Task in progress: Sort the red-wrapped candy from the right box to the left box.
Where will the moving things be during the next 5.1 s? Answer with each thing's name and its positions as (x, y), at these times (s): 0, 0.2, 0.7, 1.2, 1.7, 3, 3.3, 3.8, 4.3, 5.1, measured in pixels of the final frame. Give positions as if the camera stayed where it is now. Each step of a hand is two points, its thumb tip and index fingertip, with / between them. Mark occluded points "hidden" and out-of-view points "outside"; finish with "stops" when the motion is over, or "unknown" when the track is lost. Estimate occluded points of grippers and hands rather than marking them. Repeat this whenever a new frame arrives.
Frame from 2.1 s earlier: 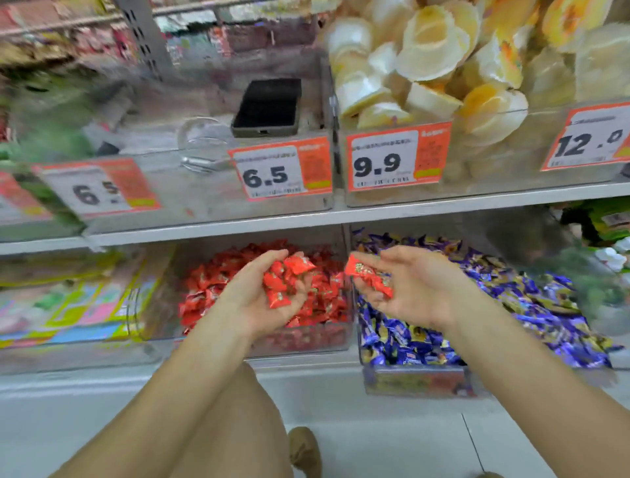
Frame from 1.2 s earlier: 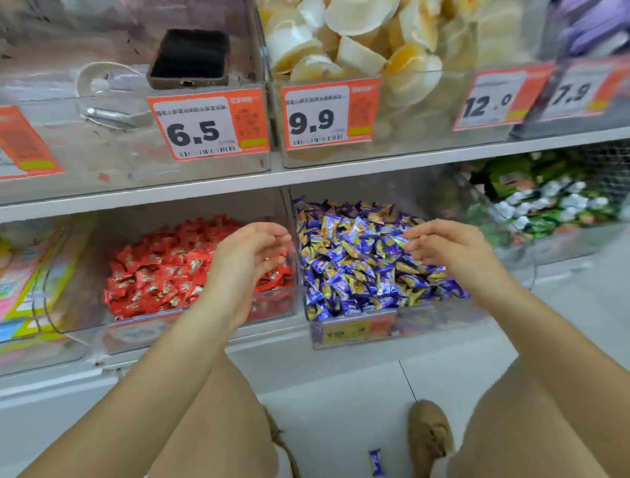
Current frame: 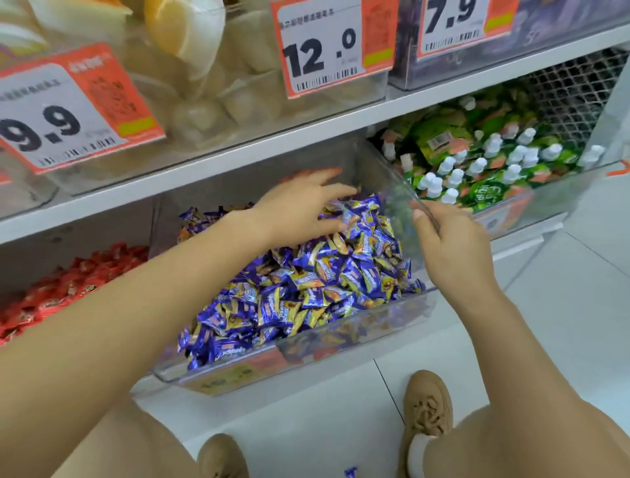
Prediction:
left hand: (346, 222)/(356, 190) (351, 294)/(371, 281) (344, 251)/(348, 238) (297, 332)/(329, 302) (304, 227)/(309, 209) (263, 278)/(272, 255) (260, 274)/(272, 251) (260, 265)/(274, 246) (259, 293)/(262, 264) (219, 293)/(226, 263)
right hand: (418, 208)/(410, 201) (419, 208)/(409, 204) (417, 208)/(409, 201) (415, 208)/(409, 199) (414, 211)/(408, 206) (301, 243)/(325, 246) (281, 219)/(302, 232) (308, 217)/(296, 242) (288, 222)/(307, 244) (250, 190)/(233, 229)

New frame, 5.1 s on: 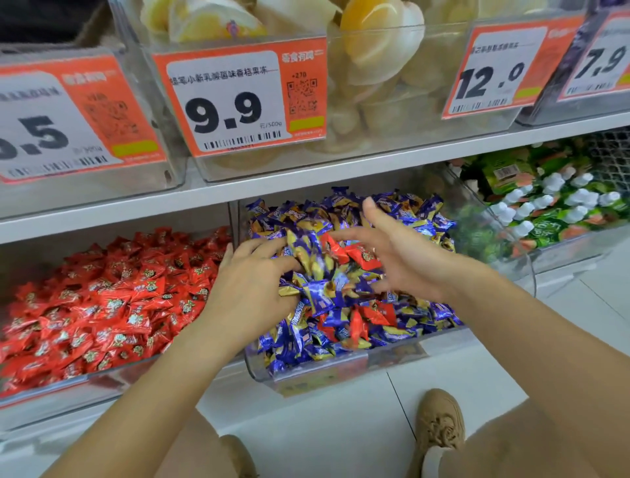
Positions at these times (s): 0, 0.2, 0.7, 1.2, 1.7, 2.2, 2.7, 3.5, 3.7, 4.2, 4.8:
handful of red-wrapped candies: hidden hidden hidden hidden hidden (345, 259) (337, 262) (323, 268) (318, 283) (324, 282) (330, 281)
handful of red-wrapped candies: hidden hidden hidden hidden (446, 246) (394, 297) (399, 275) (415, 277) (401, 298) (398, 285) (408, 291)
left hand: (297, 296)/(302, 265) (309, 298)/(308, 268) (355, 283)/(353, 263) (338, 251)/(362, 253) (347, 256)/(343, 261) (353, 266)/(363, 260) (384, 305)/(350, 305) (335, 250)/(349, 255) (341, 276)/(344, 289) (342, 333)/(341, 284) (329, 287)/(338, 280)
right hand: (362, 199)/(323, 233) (387, 211)/(365, 240) (363, 326)/(386, 309) (401, 250)/(381, 255) (422, 250)/(426, 247) (381, 317)/(376, 287) (395, 255)/(425, 279) (406, 285)/(400, 283) (389, 305)/(384, 290) (405, 292)/(414, 282) (413, 262)/(411, 278)

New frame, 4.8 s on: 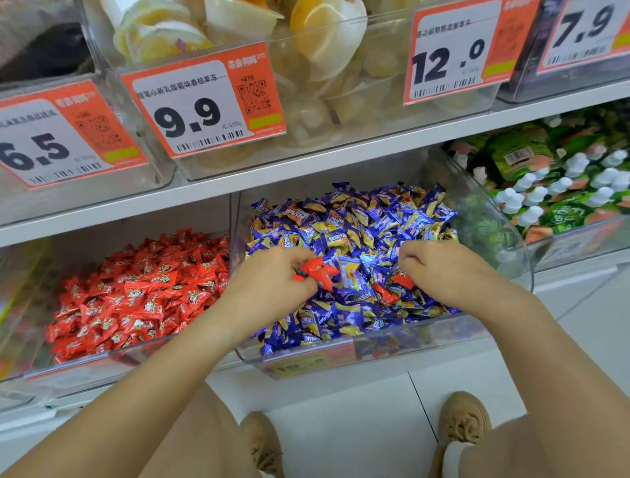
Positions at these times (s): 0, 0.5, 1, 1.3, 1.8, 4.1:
handful of red-wrapped candies: (317, 271) (295, 251) (125, 289) hidden hidden hidden
handful of red-wrapped candies: (401, 282) (394, 270) (157, 281) hidden hidden hidden
left hand: (315, 277)/(325, 270) (299, 263)/(305, 260) (125, 307)/(127, 309) (107, 275)/(97, 258) (20, 275)/(45, 269) (367, 307)/(384, 304)
right hand: (405, 253)/(404, 269) (378, 276)/(388, 279) (153, 285)/(163, 279) (156, 298)/(153, 251) (215, 290)/(212, 277) (492, 260)/(484, 236)

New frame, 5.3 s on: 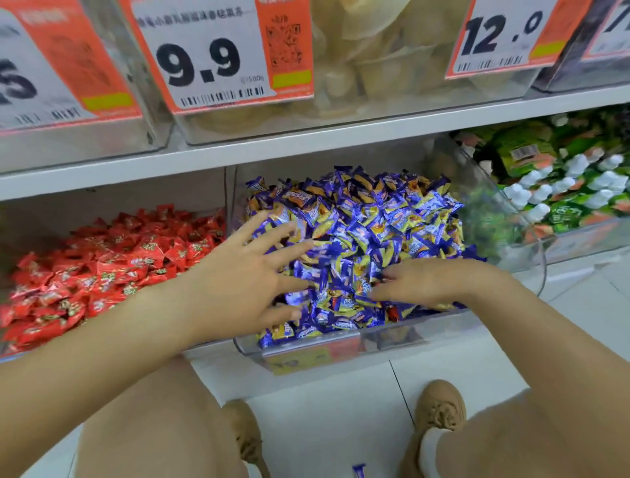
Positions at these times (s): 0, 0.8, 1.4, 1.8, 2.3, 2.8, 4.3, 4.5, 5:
handful of red-wrapped candies: hidden hidden hidden (346, 315) (309, 294) (313, 289) (330, 276) (332, 289) (353, 264)
handful of red-wrapped candies: hidden hidden hidden hidden hidden hidden (405, 274) (418, 269) (423, 262)
left hand: (298, 308)/(290, 291) (289, 284)/(307, 282) (304, 294)/(316, 285) (349, 323)/(372, 286) (303, 299)/(315, 290) (310, 293)/(320, 280) (350, 285)/(360, 286) (358, 305)/(356, 311) (360, 269)/(392, 242)
right hand: (364, 291)/(390, 296) (392, 247)/(376, 216) (336, 322)/(333, 299) (405, 289)/(380, 288) (377, 294)/(371, 300) (361, 316)/(355, 306) (403, 259)/(388, 260) (413, 256)/(409, 261) (430, 247)/(429, 253)

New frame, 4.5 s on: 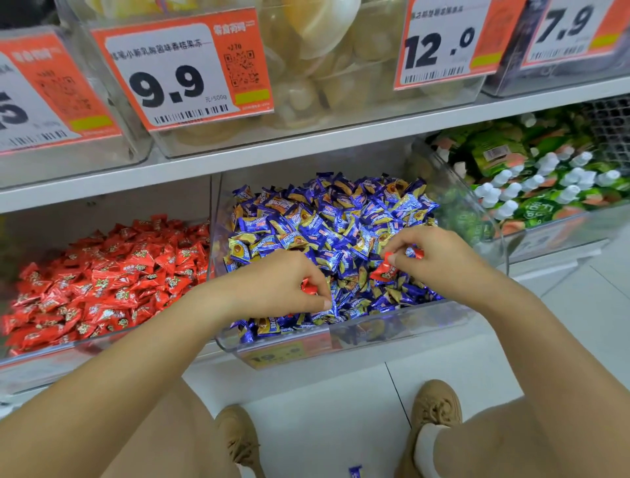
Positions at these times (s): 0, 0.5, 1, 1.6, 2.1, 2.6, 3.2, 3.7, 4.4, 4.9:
handful of red-wrapped candies: (309, 287) (332, 264) (308, 308) hidden hidden hidden (324, 261) (274, 251) (224, 231) (77, 277)
handful of red-wrapped candies: (390, 266) (395, 259) (401, 271) (408, 278) (419, 266) (421, 254) (381, 257) (368, 270) (355, 259) (130, 253)
left hand: (333, 301)/(332, 307) (339, 269)/(370, 243) (328, 299)/(374, 288) (332, 300)/(355, 309) (363, 297)/(348, 293) (362, 285)/(347, 278) (348, 271)/(338, 263) (294, 250)/(291, 241) (252, 214)/(255, 229) (80, 240)/(106, 251)
right hand: (386, 254)/(381, 258) (401, 245)/(399, 251) (403, 250)/(403, 259) (407, 255)/(407, 264) (395, 248)/(407, 264) (400, 262)/(405, 259) (364, 263)/(349, 268) (361, 276)/(336, 259) (343, 250)/(324, 244) (101, 260)/(100, 252)

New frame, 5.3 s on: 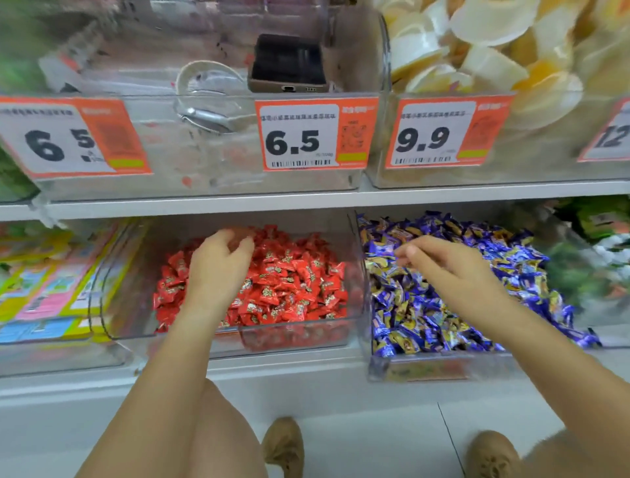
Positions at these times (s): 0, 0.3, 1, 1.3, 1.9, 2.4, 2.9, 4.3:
left hand: (250, 235)/(254, 236) (380, 258)/(357, 237) (369, 268)/(365, 241) (371, 266)/(365, 246) (370, 268)/(363, 243) (370, 265)/(354, 232) (370, 267)/(358, 241) (380, 257)/(365, 229)
right hand: (405, 248)/(390, 258) (449, 311)/(435, 302) (461, 334)/(440, 311) (458, 316)/(441, 305) (395, 322)/(391, 303) (446, 311)/(450, 313) (387, 324)/(375, 273) (494, 266)/(482, 250)

